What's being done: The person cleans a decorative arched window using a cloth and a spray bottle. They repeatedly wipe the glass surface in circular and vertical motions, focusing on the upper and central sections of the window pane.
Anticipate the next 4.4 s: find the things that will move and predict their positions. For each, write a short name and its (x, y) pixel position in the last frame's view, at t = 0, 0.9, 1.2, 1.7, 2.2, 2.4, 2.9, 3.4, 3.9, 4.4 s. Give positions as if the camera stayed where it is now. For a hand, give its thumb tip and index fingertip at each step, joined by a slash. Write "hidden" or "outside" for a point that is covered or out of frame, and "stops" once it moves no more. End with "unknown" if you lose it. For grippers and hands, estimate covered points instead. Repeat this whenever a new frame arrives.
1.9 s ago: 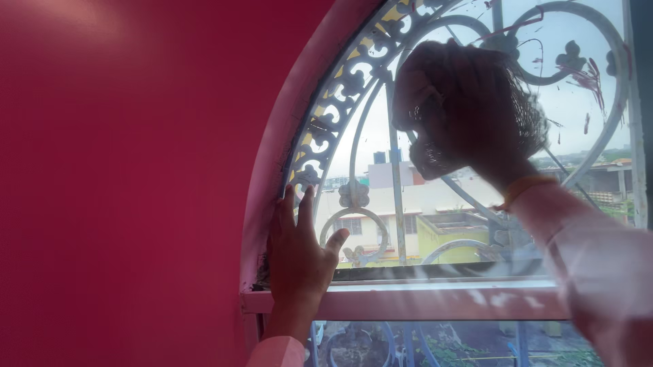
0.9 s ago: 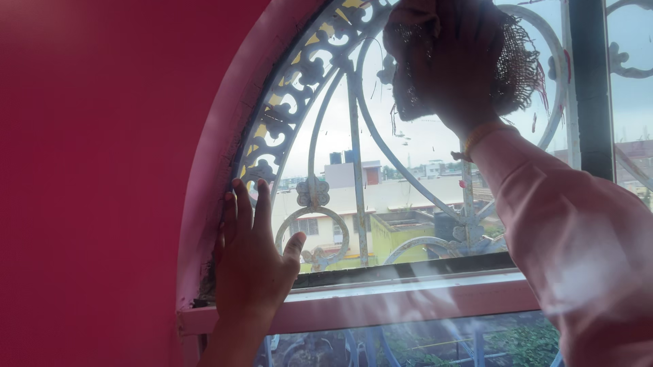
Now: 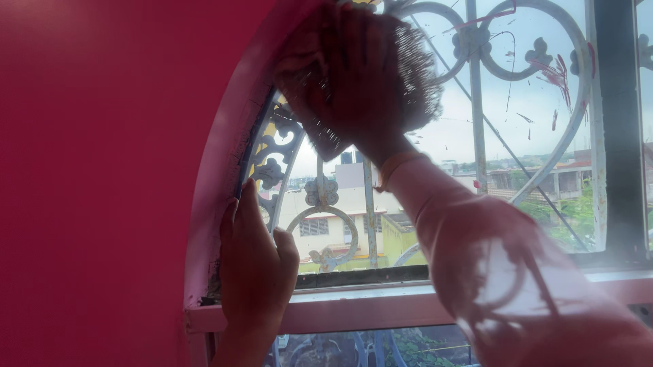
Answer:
brown burlap cloth: (357, 76) (495, 104) (386, 190) (460, 201) (361, 226) (471, 180) (456, 183) (321, 190) (577, 134) (343, 188)
left hand: (274, 230)/(243, 184) (314, 239)/(274, 182) (315, 236)/(275, 180) (307, 239)/(275, 180) (276, 243)/(266, 183) (287, 239)/(270, 184) (293, 239)/(270, 183) (288, 235)/(259, 182) stops
right hand: (311, 81)/(329, 20) (441, 103)/(440, 75) (356, 191)/(357, 174) (422, 207)/(406, 182) (342, 250)/(305, 230) (449, 216)/(419, 182) (421, 215)/(406, 165) (287, 205)/(273, 163) (529, 117)/(558, 79) (313, 197)/(317, 148)

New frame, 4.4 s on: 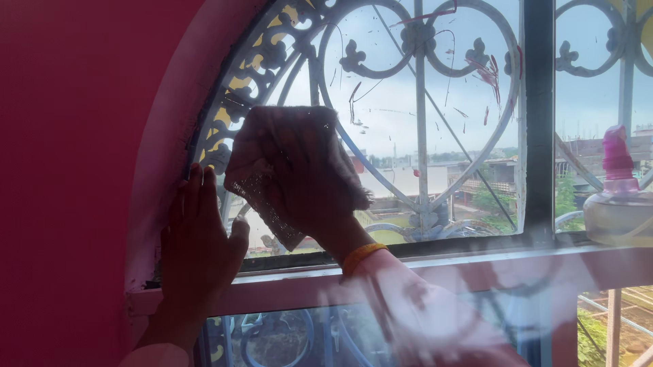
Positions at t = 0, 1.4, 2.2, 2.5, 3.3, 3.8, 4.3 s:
brown burlap cloth: (294, 173) (507, 85) (417, 147) (415, 162) (394, 193) (402, 184) (408, 105)
left hand: (240, 222)/(205, 167) (244, 213)/(208, 165) (298, 212)/(282, 155) (318, 235)/(308, 157) (307, 241)/(303, 166) (438, 185)/(418, 152) (441, 104)/(447, 68)
right hand: (263, 182)/(268, 132) (461, 86)/(461, 61) (377, 158)/(395, 109) (385, 191)/(367, 143) (369, 194)/(369, 138) (411, 197)/(419, 135) (495, 185)/(509, 154)

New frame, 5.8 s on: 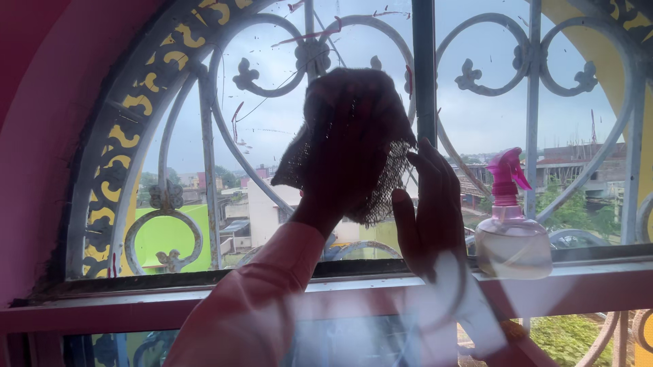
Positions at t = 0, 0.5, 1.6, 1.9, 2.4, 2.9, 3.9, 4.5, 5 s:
brown burlap cloth: (349, 145) (325, 223) (350, 205) (274, 96) (261, 136) (292, 155) (265, 108) (272, 143) (260, 76)
left hand: (382, 147)/(382, 107) (355, 224)/(378, 203) (388, 209)/(399, 173) (307, 108)/(307, 70) (301, 140)/(298, 96) (317, 162)/(330, 128) (294, 106)/(288, 58) (300, 144)/(295, 98) (299, 62)/(273, 29)
right hand: (397, 191)/(413, 151) (395, 198)/(409, 162) (393, 190)/(411, 156) (384, 201)/(395, 166) (377, 204)/(385, 168) (388, 197)/(400, 163) (395, 198)/(397, 173) stops

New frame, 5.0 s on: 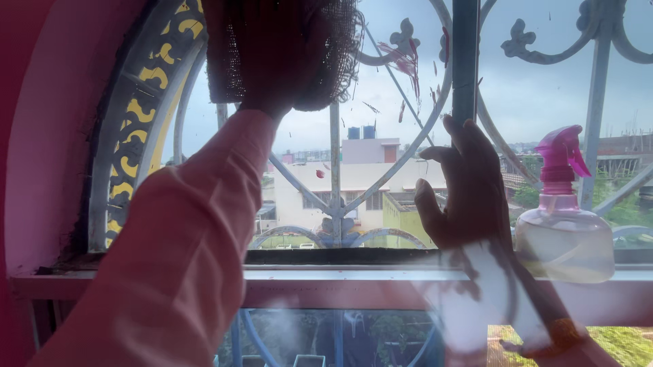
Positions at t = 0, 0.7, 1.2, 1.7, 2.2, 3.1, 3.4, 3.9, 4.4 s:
brown burlap cloth: (281, 43) (282, 55) (286, 73) (290, 96) (324, 164) (324, 56) (338, 65) (351, 90) (368, 154)
left hand: (322, 26)/outside (320, 36)/(297, 2) (322, 64)/(299, 11) (322, 88)/(307, 35) (348, 170)/(365, 129) (356, 30)/(337, 29) (372, 38)/(360, 33) (381, 87)/(384, 35) (397, 166)/(422, 132)

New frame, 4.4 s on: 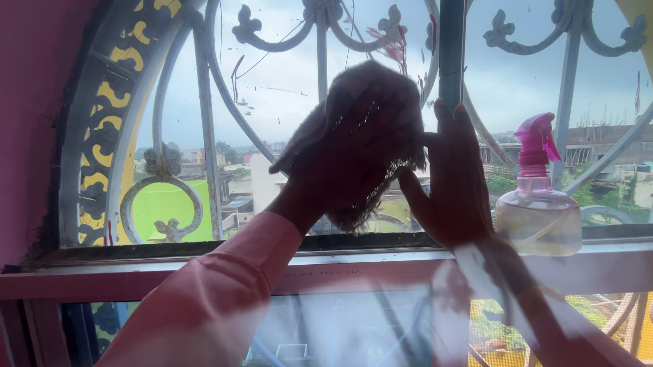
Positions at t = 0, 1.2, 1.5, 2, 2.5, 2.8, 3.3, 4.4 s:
brown burlap cloth: (357, 143) (273, 78) (272, 88) (273, 106) (297, 161) (289, 81) (268, 56) (294, 107)
left hand: (386, 155)/(409, 121) (305, 66)/(294, 13) (304, 82)/(293, 29) (304, 105)/(298, 50) (327, 176)/(348, 139) (318, 79)/(334, 35) (303, 38)/(291, 22) (321, 114)/(324, 61)

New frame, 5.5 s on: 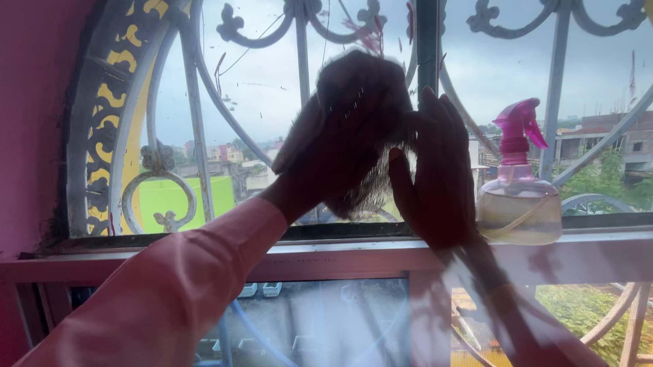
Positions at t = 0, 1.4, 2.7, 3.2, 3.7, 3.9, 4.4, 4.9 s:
brown burlap cloth: (349, 133) (375, 101) (269, 123) (316, 48) (301, 139) (316, 46) (220, 135) (274, 159)
left hand: (375, 143)/(397, 99) (405, 123)/(405, 59) (217, 192)/(195, 139) (221, 200)/(175, 128) (233, 217)/(163, 139) (237, 217)/(164, 140) (238, 226)/(164, 137) (184, 178)/(153, 139)
right hand: (397, 154)/(404, 118) (396, 152)/(410, 115) (246, 126)/(230, 70) (271, 43)/(282, 9) (262, 119)/(270, 75) (272, 55)/(298, 1) (182, 144)/(181, 92) (258, 197)/(227, 176)

